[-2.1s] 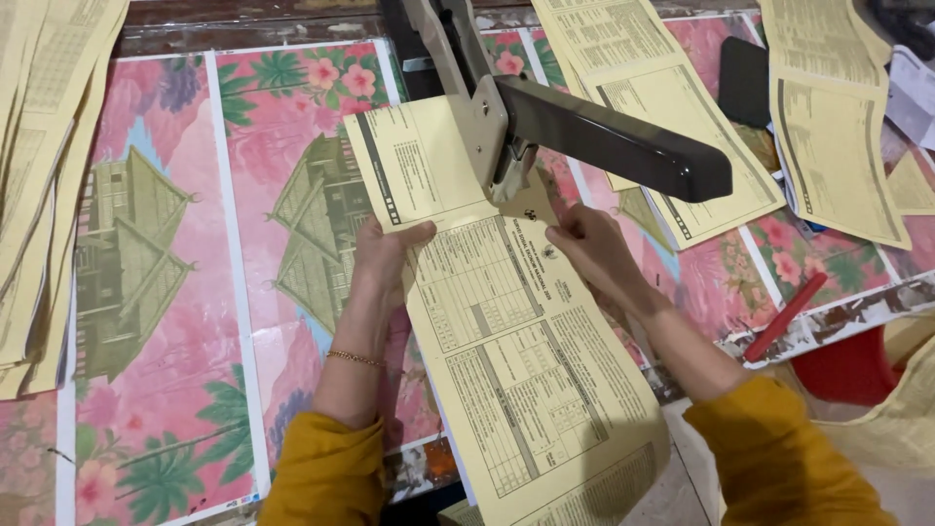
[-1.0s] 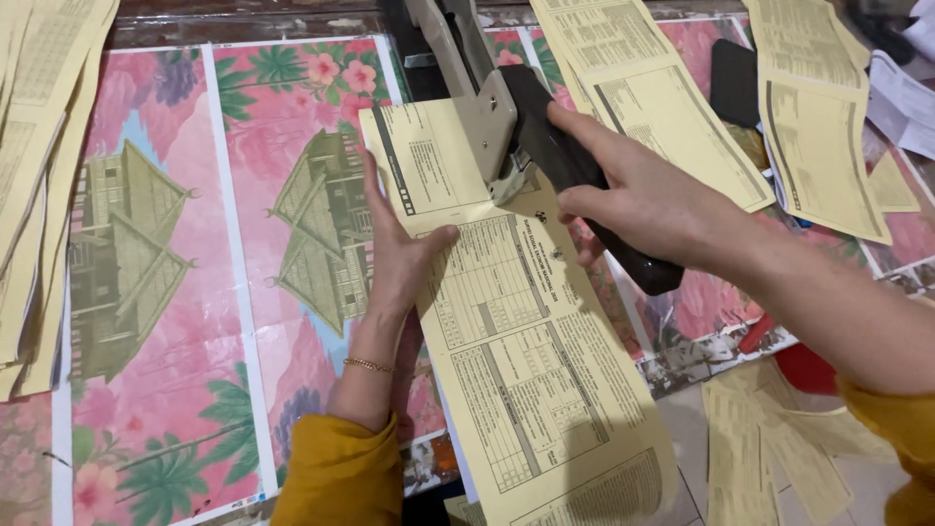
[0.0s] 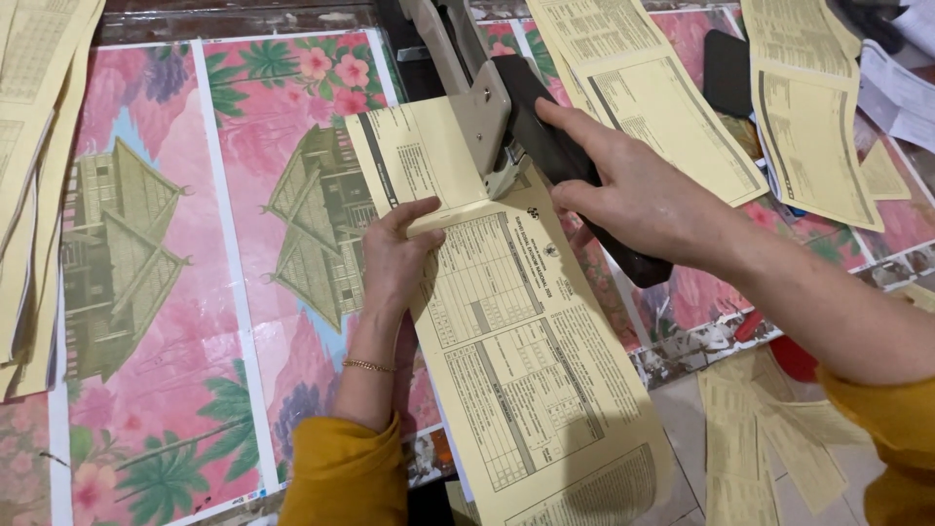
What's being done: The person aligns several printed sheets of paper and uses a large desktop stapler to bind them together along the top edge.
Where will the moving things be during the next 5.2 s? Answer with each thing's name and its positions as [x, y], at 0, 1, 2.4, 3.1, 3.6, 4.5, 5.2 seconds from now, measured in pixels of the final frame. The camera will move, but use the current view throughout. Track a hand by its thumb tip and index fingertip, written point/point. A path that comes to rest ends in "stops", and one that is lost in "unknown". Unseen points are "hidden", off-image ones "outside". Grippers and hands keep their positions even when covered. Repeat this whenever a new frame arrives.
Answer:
yellow printed form booklet: [504, 310] [505, 309] [507, 308] [493, 327] [453, 373] [446, 507] outside
large black and grey desktop stapler: [500, 108] [503, 109] [498, 107] [496, 112] [454, 153] stops
left hand: [442, 234]/[439, 204] [438, 223]/[421, 193] [440, 223]/[424, 190] [421, 255]/[398, 210] [380, 350]/[333, 297] [328, 432]/[304, 459] outside
right hand: [554, 190]/[538, 102] [542, 211]/[538, 116] [543, 213]/[537, 119] [596, 69]/[566, 44] [477, 305]/[476, 279] [416, 365]/[461, 295] [534, 299]/[514, 286]

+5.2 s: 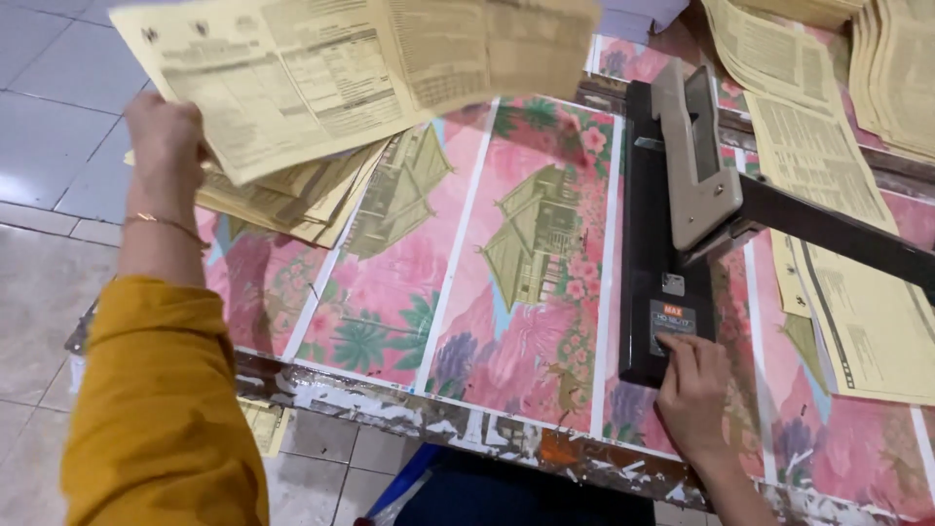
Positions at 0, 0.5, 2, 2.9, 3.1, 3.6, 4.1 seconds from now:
yellow printed form booklet: [351, 66] [304, 92] [277, 90] stops
yellow form booklet with white inner sheets: [840, 219] [840, 219] [858, 218] [838, 228] [831, 230] [709, 345] [397, 182]
left hand: [192, 128]/[195, 109] [240, 171]/[201, 162] [420, 274]/[405, 232] [415, 278]/[410, 251] [513, 344]/[526, 324] [553, 384]/[542, 372] [388, 276]/[375, 273]
right hand: [676, 357]/[663, 337] [673, 352]/[658, 330] [803, 361]/[839, 337] [829, 355]/[824, 350] [783, 334]/[783, 349] [522, 502]/[532, 456] [844, 412]/[898, 425]

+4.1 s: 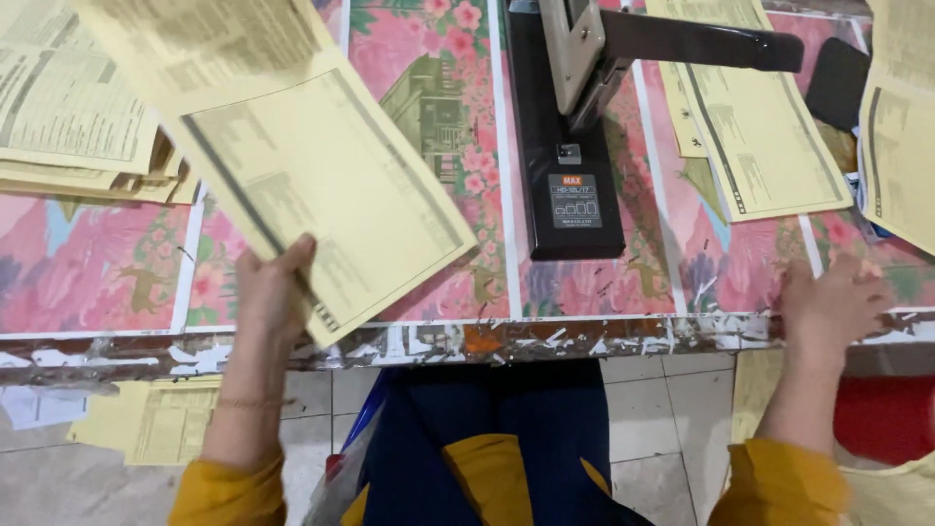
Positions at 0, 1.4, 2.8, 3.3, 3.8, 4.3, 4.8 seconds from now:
yellow form booklet with white inner sheets: [270, 124] [399, 108] [406, 106] [417, 179] [438, 183] [435, 179] [437, 174]
flat red stick: hidden [659, 280] [686, 251] stops
left hand: [315, 240]/[303, 241] [369, 190]/[364, 156] [363, 153]/[366, 165] [324, 181]/[317, 152] [354, 123]/[356, 85] [365, 132]/[363, 88] [366, 115]/[375, 102]
right hand: [802, 259]/[851, 257] [660, 294]/[660, 256] [527, 233]/[570, 165] [545, 265]/[543, 233] [546, 258]/[534, 257] [540, 246]/[531, 243] [534, 250]/[536, 229]

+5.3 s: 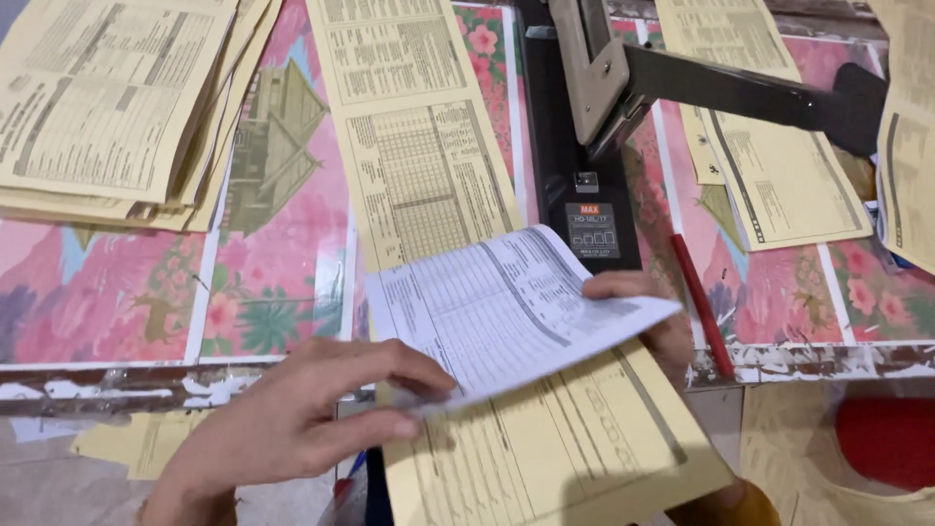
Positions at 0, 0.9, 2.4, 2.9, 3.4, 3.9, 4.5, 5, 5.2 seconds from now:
yellow form booklet with white inner sheets: [467, 278] [445, 256] [416, 211] [409, 212] [431, 279] [433, 262] [408, 202] [403, 227] [402, 229]
left hand: [418, 427]/[447, 394] [365, 271]/[378, 259] [376, 335]/[361, 323] [381, 343]/[387, 319] [378, 311]/[391, 293] [347, 338]/[341, 298] [347, 257]/[317, 216] [339, 318]/[331, 277] [345, 315]/[338, 275]
right hand: [634, 315]/[597, 293] [543, 252]/[556, 224] [500, 332]/[516, 282] [500, 329]/[516, 280] [531, 322]/[528, 287] [517, 349]/[512, 324] [510, 295]/[495, 282] [503, 311]/[495, 295] [496, 318]/[490, 302]

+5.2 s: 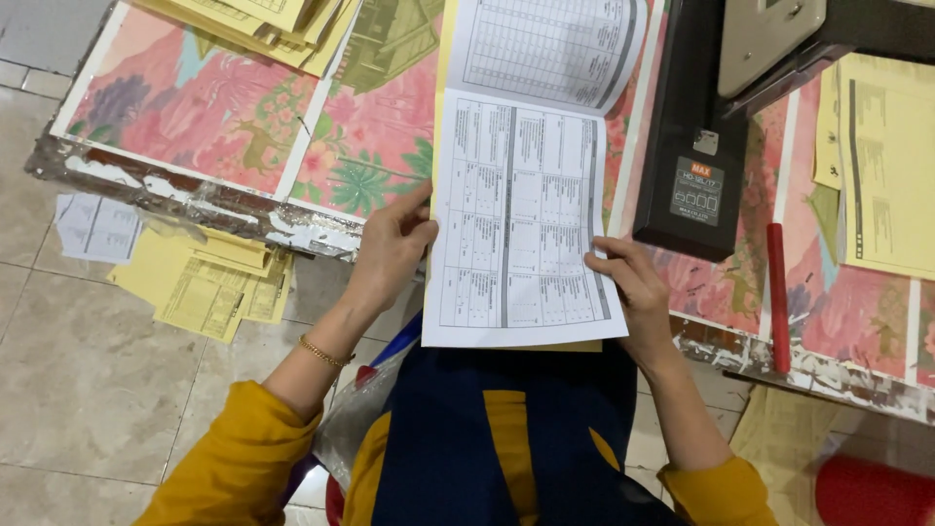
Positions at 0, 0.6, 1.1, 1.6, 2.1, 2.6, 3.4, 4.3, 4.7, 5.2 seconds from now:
yellow form booklet with white inner sheets: [523, 153] [527, 146] [558, 108] [535, 134] [527, 175] [530, 164] [540, 144] [534, 154] [538, 135] [536, 129]
left hand: [440, 226]/[441, 183] [440, 193]/[431, 151] outside [476, 47]/[470, 7] [419, 313]/[428, 279] [434, 328]/[434, 285] [442, 331]/[435, 275] [438, 268]/[436, 267] [444, 204]/[485, 196] [462, 173]/[471, 142]
right hand: [586, 276]/[585, 257] [590, 276]/[586, 264] [592, 291]/[589, 277] [591, 287]/[594, 274] [593, 288]/[590, 282] [593, 283]/[588, 283] [610, 267]/[619, 227] [573, 343]/[534, 306] [575, 300]/[552, 293] [558, 223]/[556, 215]

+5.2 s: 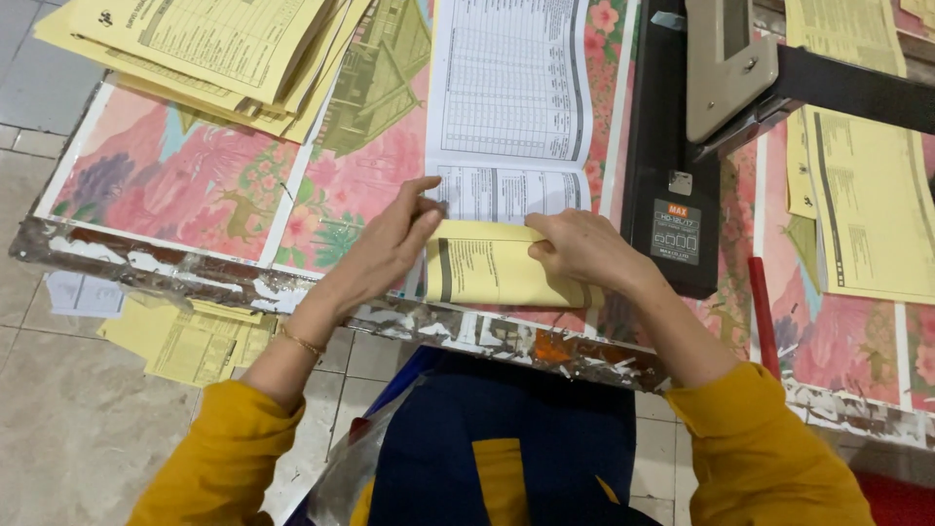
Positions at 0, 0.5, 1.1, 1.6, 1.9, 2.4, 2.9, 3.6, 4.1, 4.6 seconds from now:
yellow form booklet with white inner sheets: [508, 168] [516, 162] [600, 373] [603, 310] [647, 268] [656, 263] [641, 264] [685, 256] [681, 265] [678, 276]
large black and grey desktop stapler: [716, 110] [716, 110] [716, 110] [716, 110] [716, 110] [716, 110] [716, 110] [716, 110] [716, 110] [734, 92]
left hand: [437, 216]/[445, 184] [462, 305]/[477, 283] [526, 335]/[540, 312] [597, 152]/[591, 143] [624, 100]/[615, 88] [632, 71]/[623, 65] [635, 67]/[602, 44] [673, 127]/[639, 84] [647, 170]/[656, 150] [634, 173]/[642, 161]
right hand: [537, 254]/[535, 247] [529, 308]/[533, 261] [703, 348]/[703, 296] [705, 293]/[695, 271] [739, 217]/[738, 200] [619, 338]/[634, 274] [616, 373]/[605, 346] [664, 245]/[679, 194] [674, 245]/[684, 198] [894, 117]/[900, 39]

